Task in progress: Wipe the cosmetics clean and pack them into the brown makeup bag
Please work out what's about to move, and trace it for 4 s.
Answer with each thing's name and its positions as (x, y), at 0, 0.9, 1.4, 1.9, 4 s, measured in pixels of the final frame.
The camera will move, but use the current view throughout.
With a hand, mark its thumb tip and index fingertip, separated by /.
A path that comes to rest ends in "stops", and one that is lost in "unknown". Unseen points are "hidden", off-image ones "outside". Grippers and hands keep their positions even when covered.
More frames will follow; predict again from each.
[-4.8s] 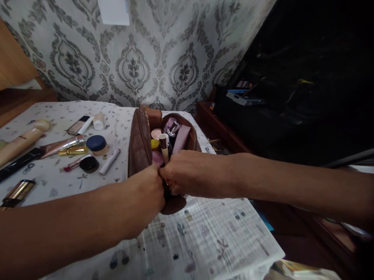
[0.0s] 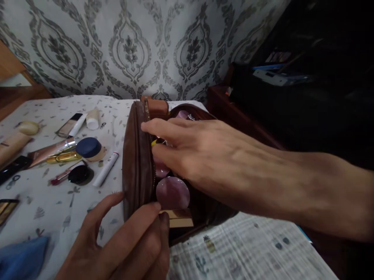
beige cosmetic tube with dark cap: hidden (182, 159) (183, 156) (205, 136) hidden
right hand: (163, 176)/(164, 179) (182, 141)/(182, 144) (183, 144)/(189, 140) (219, 107)/(222, 109) unknown

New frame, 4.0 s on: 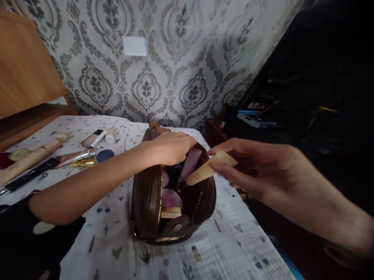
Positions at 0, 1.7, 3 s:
beige cosmetic tube with dark cap: (207, 169) (179, 172) (181, 178)
left hand: (182, 149)/(188, 153) (175, 160)/(198, 162) unknown
right hand: (207, 165)/(210, 177) (185, 166)/(183, 167) (186, 173)/(178, 167)

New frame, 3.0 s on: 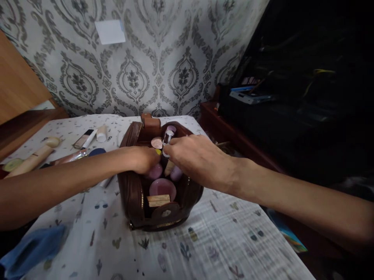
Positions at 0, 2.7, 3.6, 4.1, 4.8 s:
beige cosmetic tube with dark cap: (169, 166) (161, 163) stops
foundation bottle with black cap: (84, 138) (84, 138) (84, 138) (86, 137) (84, 162)

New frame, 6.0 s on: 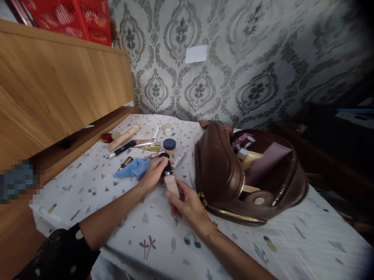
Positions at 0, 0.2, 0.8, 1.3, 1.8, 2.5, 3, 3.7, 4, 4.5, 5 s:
foundation bottle with black cap: (170, 180) (172, 182) (175, 177) (172, 181) (168, 183) (185, 180) (188, 176) (178, 184) (175, 196) (167, 195) (173, 187)
blue cleaning cloth: (134, 169) (134, 169) (121, 174) (170, 160) (163, 164) (181, 178) (182, 182) (168, 168) (164, 173) (159, 183) (170, 178)
left hand: (169, 158)/(173, 165) (171, 160)/(177, 168) (156, 161)/(155, 157) (166, 162)/(170, 156) (166, 161)/(168, 164) (186, 193)/(190, 179) (183, 188)/(188, 189) (168, 168)/(170, 159) (169, 165)/(172, 165) (159, 158)/(166, 167) (176, 174)/(184, 169)
right hand: (165, 192)/(166, 184) (165, 191)/(166, 187) (170, 187)/(171, 178) (165, 193)/(168, 182) (165, 193)/(164, 183) (188, 176)/(178, 180) (187, 176)/(180, 180) (177, 190)/(168, 181) (177, 191)/(166, 194) (164, 200)/(164, 195) (168, 192)/(173, 181)

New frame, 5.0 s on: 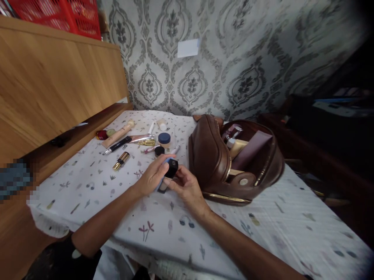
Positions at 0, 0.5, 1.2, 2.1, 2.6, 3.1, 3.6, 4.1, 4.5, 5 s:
foundation bottle with black cap: (168, 174) (178, 168) (175, 163) (172, 170) (176, 172) (173, 173) (173, 172) (201, 177) (303, 141) (272, 147)
blue cleaning cloth: (164, 165) (165, 171) (153, 178) (161, 172) (158, 176) (158, 173) (151, 180) (141, 180) stops
left hand: (170, 162)/(178, 158) (172, 187)/(176, 163) (165, 163)/(168, 160) (168, 187)/(173, 170) (169, 184)/(165, 178) (166, 166)/(171, 163) (157, 193)/(156, 174) (185, 187)/(184, 176) (241, 180)/(237, 149) (234, 197)/(250, 197)
right hand: (164, 179)/(168, 170) (173, 170)/(177, 164) (180, 166)/(180, 163) (171, 171)/(174, 175) (169, 172)/(175, 169) (168, 174)/(174, 168) (168, 178)/(177, 171) (195, 184)/(201, 166) (304, 143)/(313, 129) (261, 156)/(265, 139)

